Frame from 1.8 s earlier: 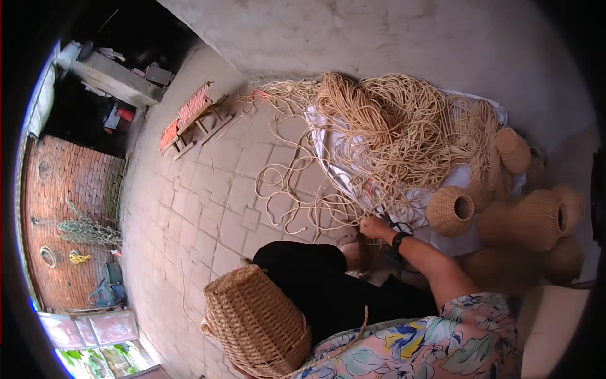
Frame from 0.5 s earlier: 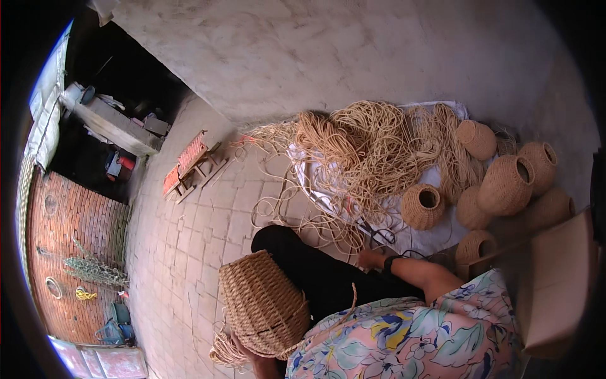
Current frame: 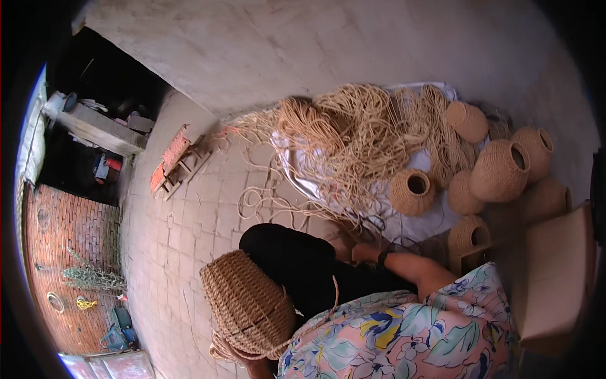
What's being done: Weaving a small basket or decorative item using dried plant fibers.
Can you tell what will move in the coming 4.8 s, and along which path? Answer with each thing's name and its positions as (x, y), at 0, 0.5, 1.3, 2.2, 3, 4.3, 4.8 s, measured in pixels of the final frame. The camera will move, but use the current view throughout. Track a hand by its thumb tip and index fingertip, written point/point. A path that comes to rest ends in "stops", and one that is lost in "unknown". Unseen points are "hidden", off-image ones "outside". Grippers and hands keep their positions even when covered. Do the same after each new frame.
single strand of tan fiber cord: hidden (348, 252) (347, 229) (172, 159) (188, 253) (319, 213) (293, 195)
left hand: (225, 332)/(229, 318) (220, 325)/(223, 316) (215, 323)/(211, 316) (184, 320)/(181, 314) (151, 315)/(156, 319) (199, 268)/(178, 243) (253, 242)/(255, 233)
right hand: (351, 260)/(354, 258) (361, 250)/(363, 251) (349, 218)/(349, 218) (184, 144)/(174, 145) (247, 179)/(252, 178) (307, 197)/(307, 201) (305, 178)/(305, 182)

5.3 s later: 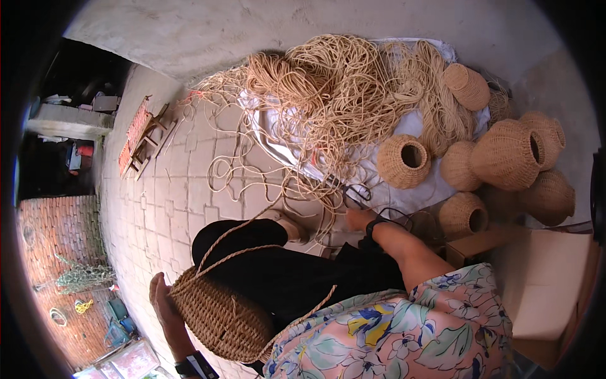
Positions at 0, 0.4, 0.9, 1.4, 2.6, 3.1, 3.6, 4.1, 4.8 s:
single strand of tan fiber cord: (227, 237) (222, 241) (228, 244) (240, 224) hidden hidden hidden hidden hidden
pair of short fiber cords: hidden hidden hidden hidden (303, 211) (260, 16) hidden (97, 337) (110, 337)
left hand: (161, 287)/(161, 279) (157, 285)/(165, 281) (159, 286)/(164, 285) (238, 265)/(222, 229) outside/(201, 374) (198, 337)/(198, 331) (193, 342)/(181, 340) (114, 366)/(109, 343) (123, 355)/(128, 347)
right hand: (347, 221)/(348, 220) (348, 229)/(348, 226) (369, 224)/(369, 225) (260, 240)/(258, 237) (313, 202)/(318, 205) (254, 3)/(251, 7) unknown

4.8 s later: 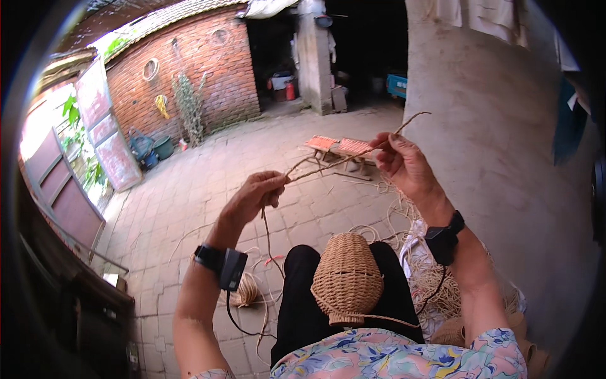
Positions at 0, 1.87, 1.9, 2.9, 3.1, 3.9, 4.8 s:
woven vase-shaped basket with loose cord end: (347, 279) (362, 284) (366, 283) (369, 283) (364, 282) (351, 280) (351, 280)
pair of short fiber cords: (317, 169) (283, 338) (283, 338) hidden hidden hidden hidden
long strand of tan fiber cord: hidden (260, 326) (263, 322) (267, 293) (252, 263) (357, 246) (387, 272)
left hand: (282, 176)/(287, 183) (257, 328)/(257, 324) (261, 326)/(262, 323) (272, 295)/(270, 293) (255, 271)/(253, 266) (285, 254)/(287, 260) (289, 280)/(288, 282)
right hand: (394, 135)/(381, 138) (368, 234)/(365, 235) (369, 236)/(366, 237) (366, 231)/(365, 234) (363, 230)/(363, 230) (455, 197)/(447, 201) (497, 237)/(494, 238)

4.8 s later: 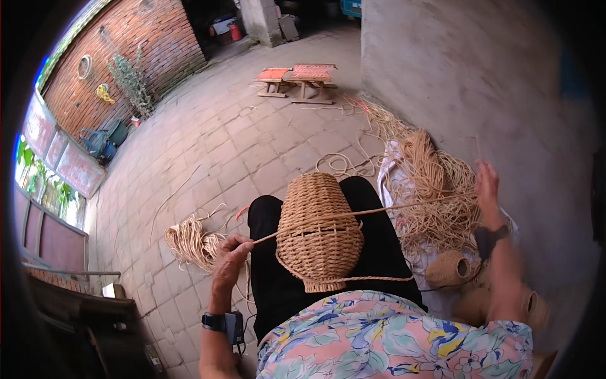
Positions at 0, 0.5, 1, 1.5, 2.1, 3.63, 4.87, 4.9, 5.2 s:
woven vase-shaped basket with loose cord end: (319, 231) (319, 231) (318, 231) (319, 226) (322, 226) (354, 209) (319, 219) stops
left hand: (249, 244)/(249, 247) (263, 198)/(266, 194) (298, 177)/(303, 175) (288, 175)/(292, 174) (287, 175)/(290, 169) (327, 248)/(315, 224) (287, 224)/(288, 214) (291, 229)/(291, 219) (307, 240)/(303, 234)
right hand: (485, 162)/(481, 163) (409, 184)/(406, 182) (359, 230)/(356, 219) (359, 244)/(362, 236) (379, 253)/(378, 249) (382, 173)/(371, 168) (354, 152)/(361, 156) (359, 158)/(366, 164) (365, 211)/(366, 209)

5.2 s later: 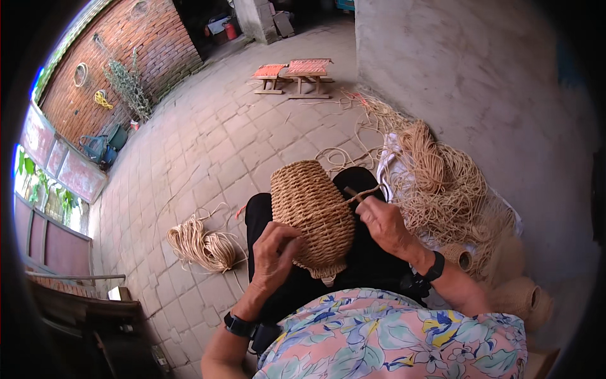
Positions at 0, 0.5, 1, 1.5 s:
left hand: (302, 241)/(297, 236) (267, 234)/(268, 231) (268, 243)/(267, 240) (302, 244)/(308, 237)
right hand: (361, 211)/(363, 209) (340, 202)/(342, 197) (354, 195)/(357, 196) (355, 222)/(350, 220)

